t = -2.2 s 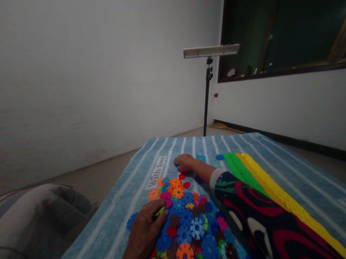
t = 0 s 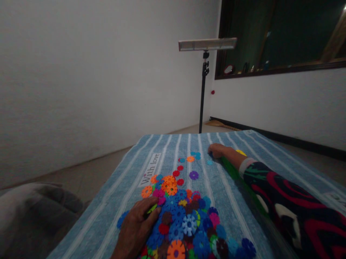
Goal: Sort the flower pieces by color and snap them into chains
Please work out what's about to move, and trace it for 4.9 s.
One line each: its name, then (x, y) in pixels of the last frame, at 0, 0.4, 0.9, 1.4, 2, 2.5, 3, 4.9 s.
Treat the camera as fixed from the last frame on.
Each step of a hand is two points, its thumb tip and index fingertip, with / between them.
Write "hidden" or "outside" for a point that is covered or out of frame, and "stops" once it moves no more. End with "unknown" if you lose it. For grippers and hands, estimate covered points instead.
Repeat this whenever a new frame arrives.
lime green flower piece: (152, 209) (153, 208) (153, 207) (155, 205) (157, 201) (156, 204) stops
blue flower piece: hidden hidden hidden hidden (251, 258) outside (221, 171) (219, 156)
left hand: (158, 206)/(160, 202) (159, 207)/(160, 201) (159, 206)/(161, 200) (161, 205)/(162, 198) (163, 203)/(164, 196) (162, 204)/(163, 197) stops
right hand: (216, 157)/(211, 158) (216, 157)/(211, 158) (210, 153)/(205, 151) (240, 223)/(232, 218) outside/(250, 254) outside/(245, 250) (223, 170)/(224, 171) (228, 181)/(225, 183)

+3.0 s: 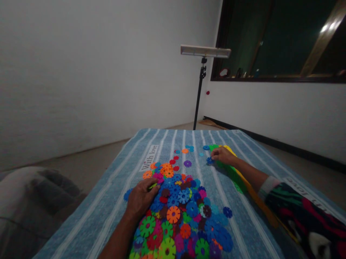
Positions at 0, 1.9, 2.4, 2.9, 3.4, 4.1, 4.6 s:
blue flower piece: (210, 160) (208, 149) (208, 149) (208, 149) (208, 149) hidden hidden
blue flower piece: hidden hidden hidden (216, 223) (217, 181) (206, 149) (207, 149)
right hand: (211, 161)/(212, 162) (214, 169)/(212, 170) (229, 245)/(228, 233) (224, 250)/(222, 235) (219, 182)/(217, 183) (208, 149)/(205, 149) (210, 147)/(207, 147)

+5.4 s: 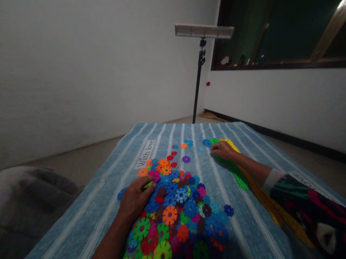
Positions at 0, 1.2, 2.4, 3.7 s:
blue flower piece: hidden (210, 221) (207, 144) hidden
right hand: (214, 152)/(212, 154) (214, 231)/(223, 229) (211, 143)/(209, 144) (190, 147)/(190, 145)

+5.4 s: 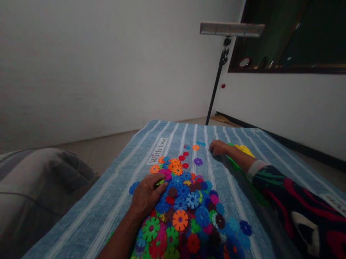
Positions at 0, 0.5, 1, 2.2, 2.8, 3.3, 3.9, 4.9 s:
teal flower piece: (199, 142) (199, 142) (199, 142) (197, 142) (209, 143) (211, 144) stops
right hand: (216, 154)/(213, 155) (212, 149)/(207, 148) (205, 147)/(202, 146) (200, 148)/(197, 147) (213, 147)/(208, 145) (214, 147)/(208, 144) (212, 140)/(210, 139) (197, 154)/(196, 155)

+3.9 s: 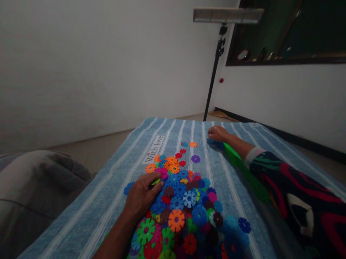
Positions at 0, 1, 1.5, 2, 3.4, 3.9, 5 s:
small teal flower piece: (185, 145) (185, 145) (184, 146) (189, 145) (212, 142) stops
right hand: (210, 136)/(208, 136) (194, 151)/(194, 152) (184, 146)/(186, 145) (189, 145)/(189, 146) (219, 137)/(214, 137) (228, 178)/(225, 183) (244, 217)/(235, 216)

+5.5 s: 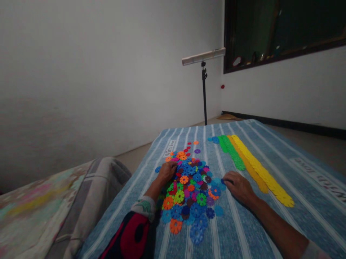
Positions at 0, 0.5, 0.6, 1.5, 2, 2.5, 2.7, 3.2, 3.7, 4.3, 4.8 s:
lime green flower piece: (182, 159) (190, 154) (198, 153) (215, 140) stops
left hand: (175, 168)/(178, 169) (189, 156)/(193, 156) (196, 153)/(199, 151) (213, 140)/(216, 139) (212, 141)/(213, 138) (211, 142)/(210, 139) (212, 142)/(211, 139) (206, 147)/(207, 146) (198, 167)/(201, 167) (196, 182)/(194, 179) (198, 170)/(195, 171)

